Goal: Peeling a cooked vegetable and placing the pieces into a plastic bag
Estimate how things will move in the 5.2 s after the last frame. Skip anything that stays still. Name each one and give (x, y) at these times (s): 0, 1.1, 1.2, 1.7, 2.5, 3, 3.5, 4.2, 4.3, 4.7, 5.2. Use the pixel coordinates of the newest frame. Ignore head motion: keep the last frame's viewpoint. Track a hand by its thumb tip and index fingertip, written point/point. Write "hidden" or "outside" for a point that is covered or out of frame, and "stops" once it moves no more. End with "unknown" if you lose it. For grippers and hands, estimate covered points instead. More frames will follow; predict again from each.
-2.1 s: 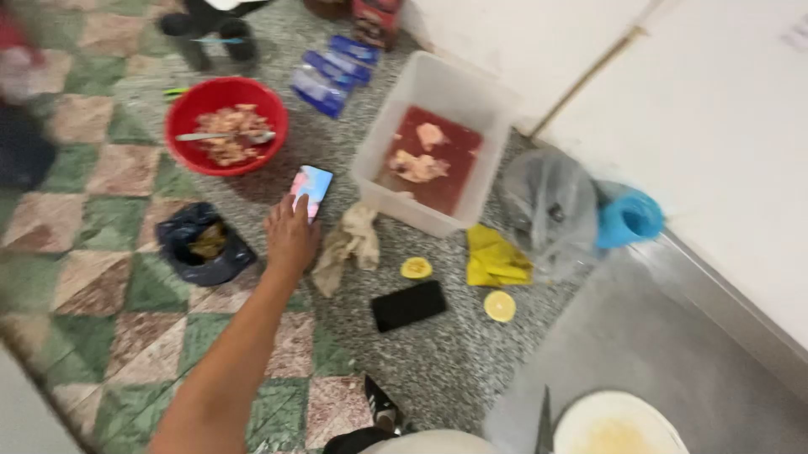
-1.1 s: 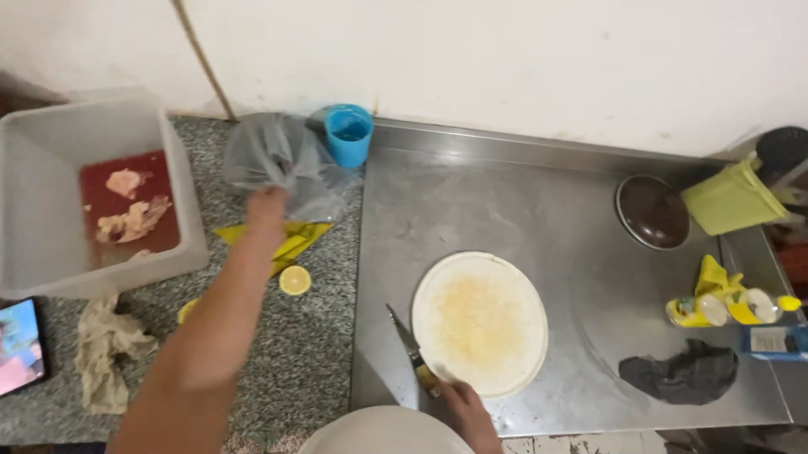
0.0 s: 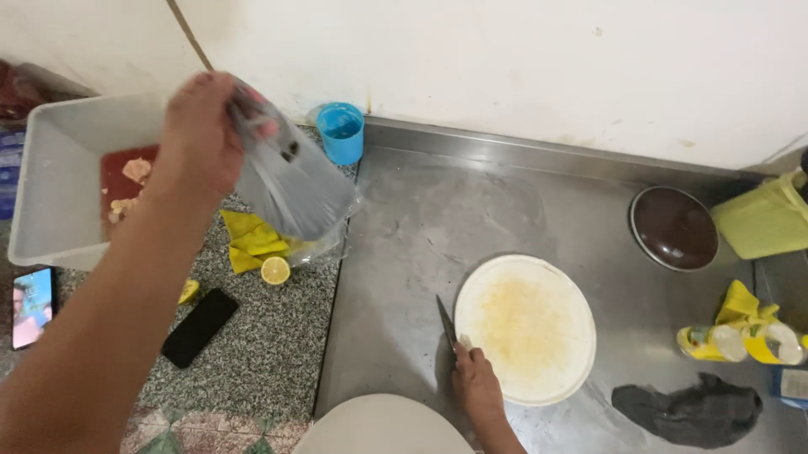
grey translucent plastic bag: (293, 177) (408, 322) (412, 322) (390, 314) (381, 319) (388, 307) (389, 307) (399, 299) (401, 300) (404, 304) (406, 305)
kitchen knife: (449, 332) (479, 375) (479, 375) (479, 375) (479, 375) (479, 375) (479, 375) (479, 375) (479, 375) (479, 375) (475, 323)
brown root vegetable: hidden hidden hidden (386, 290) (394, 318) (396, 302) (396, 302) (413, 292) stops
left hand: (228, 80)/(242, 89) (411, 310)/(423, 285) (411, 307)/(419, 276) (346, 296)/(332, 250) (379, 335)/(387, 329) (338, 300)/(354, 267) (354, 330)/(363, 303) (401, 298)/(403, 274) (400, 289)/(405, 265) (401, 297)/(409, 265) (400, 298)/(415, 267)
right hand: (459, 371)/(458, 344) (423, 355)/(439, 307) (425, 334)/(434, 302) (475, 380)/(480, 387) (434, 351)/(429, 333) (433, 305)/(448, 255) (438, 325)/(432, 302) (445, 311)/(456, 280) (448, 310)/(456, 283) (455, 318)/(460, 297) (468, 371)/(480, 330)

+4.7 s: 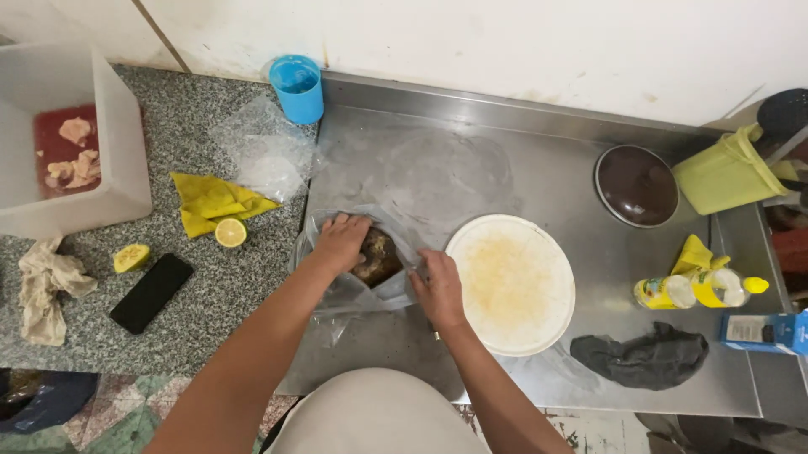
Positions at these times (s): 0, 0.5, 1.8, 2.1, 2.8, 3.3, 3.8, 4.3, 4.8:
grey translucent plastic bag: (361, 260) (365, 262) (353, 270) (346, 274) (350, 269) stops
kitchen knife: (436, 330) (434, 278) (383, 290) (385, 291) (403, 279) (396, 295) (397, 279) (415, 283) (450, 344)
brown root vegetable: (371, 253) (372, 255) (345, 261) (339, 270) (352, 268) stops
left hand: (361, 255)/(369, 223) (359, 256)/(374, 224) (345, 287)/(322, 251) (333, 294)/(310, 252) (331, 289)/(323, 243) (331, 291)/(326, 244) (343, 293)/(318, 251) (344, 294)/(322, 247) (334, 291)/(318, 252)
right hand: (412, 272)/(417, 251) (430, 326)/(441, 286) (396, 319)/(392, 288) (398, 316)/(395, 289) (411, 301)/(410, 273) (403, 313)/(403, 287) (404, 305)/(405, 283) (424, 310)/(425, 284) (460, 371)/(460, 351)

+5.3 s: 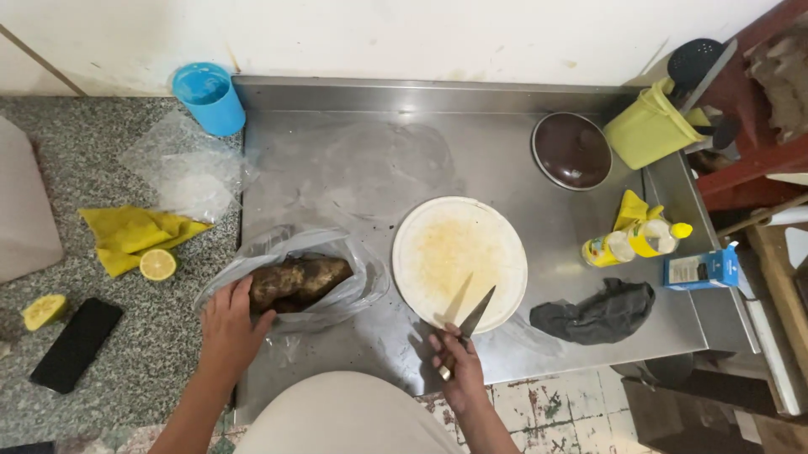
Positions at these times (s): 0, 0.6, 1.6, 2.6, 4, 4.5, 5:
kitchen knife: (467, 328) (535, 238) (552, 257) stops
round white cutting board: (460, 265) (506, 181) (494, 188) stops
dark grey cloth: (596, 314) (596, 314) (597, 316) (398, 200) (593, 330) stops
left hand: (272, 316)/(248, 280) (267, 319)/(246, 282) (254, 322)/(236, 282) (262, 322)/(239, 283) (290, 308)/(259, 272) (271, 328)/(251, 283) (214, 373)/(202, 339)
right hand: (447, 337)/(448, 328) (515, 244)/(521, 238) (611, 327)/(611, 315) (394, 214)/(393, 173) (494, 346)/(500, 347) (462, 435)/(448, 413) unknown

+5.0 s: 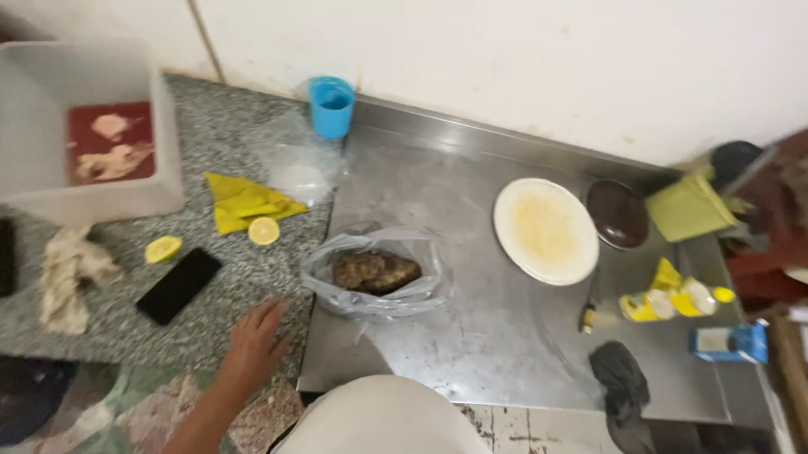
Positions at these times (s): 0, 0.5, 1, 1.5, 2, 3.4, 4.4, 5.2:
kitchen knife: (591, 303) (591, 303) (589, 295) (601, 315) (442, 280) (398, 257) (390, 258) (390, 256)
left hand: (289, 340)/(287, 306) (333, 362)/(326, 333) (369, 309)/(358, 281) (369, 286)/(353, 257) (390, 285)/(374, 250) (380, 283)/(367, 253) (380, 279)/(363, 254) (370, 248)/(369, 247)

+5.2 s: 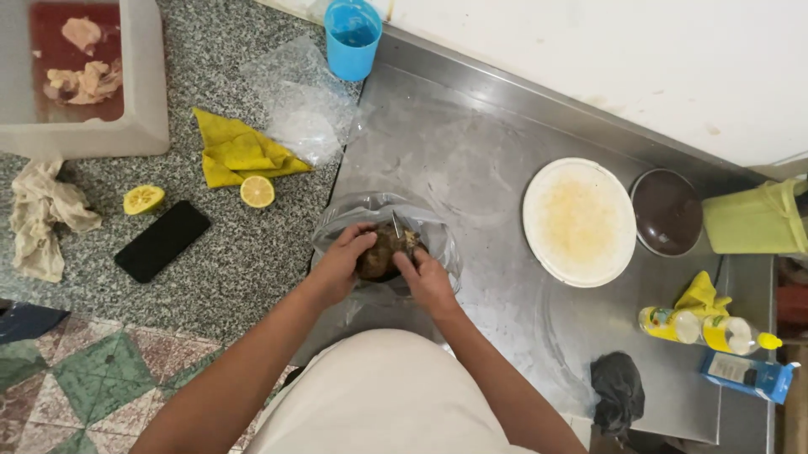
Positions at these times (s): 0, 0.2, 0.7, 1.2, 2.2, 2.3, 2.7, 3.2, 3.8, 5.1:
kitchen knife: (401, 237) (403, 236) (395, 245) (395, 249) (390, 253) (390, 253) (391, 252) (386, 248) (390, 254) (400, 250)
left hand: (379, 232)/(379, 224) (377, 233)/(379, 229) (370, 235)/(372, 233) (366, 235)/(366, 234) (367, 236)/(367, 234) (365, 236)/(366, 233) (365, 233)/(359, 234) (366, 228)/(355, 232) (373, 228)/(361, 232) (368, 272)/(378, 230)
right hand: (396, 252)/(410, 262) (393, 255)/(408, 270) (387, 260)/(401, 270) (371, 273)/(401, 253) (376, 272)/(393, 289) (377, 270)/(390, 287) (375, 276)/(401, 259) (380, 272)/(401, 258) (383, 271)/(406, 255) (381, 271)/(409, 249)

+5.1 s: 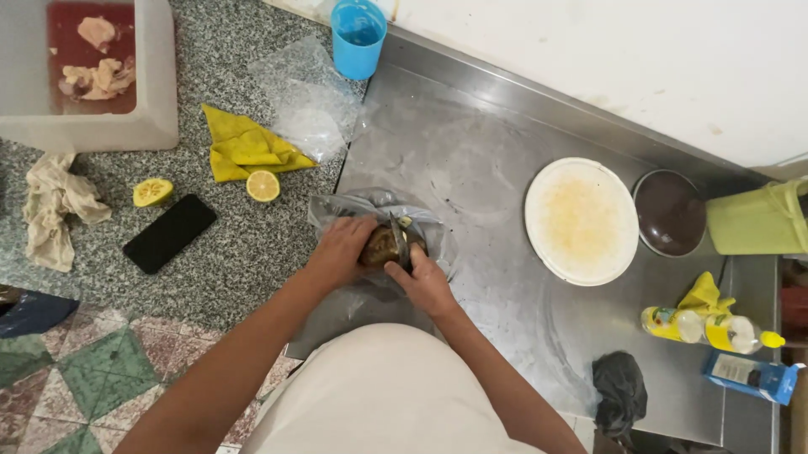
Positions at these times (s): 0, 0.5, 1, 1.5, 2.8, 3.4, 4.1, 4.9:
left hand: (369, 264)/(379, 223) (376, 270)/(380, 223) (378, 273)/(381, 227) (377, 268)/(376, 222) (383, 266)/(369, 233) (382, 230)/(386, 237) (380, 228)/(388, 238) (372, 225)/(380, 234)
right hand: (382, 262)/(410, 243) (385, 262)/(418, 246) (381, 261)/(415, 249) (385, 261)/(416, 243) (391, 258)/(405, 258) (395, 251)/(418, 248) (396, 251)/(412, 246) (394, 254)/(401, 262)

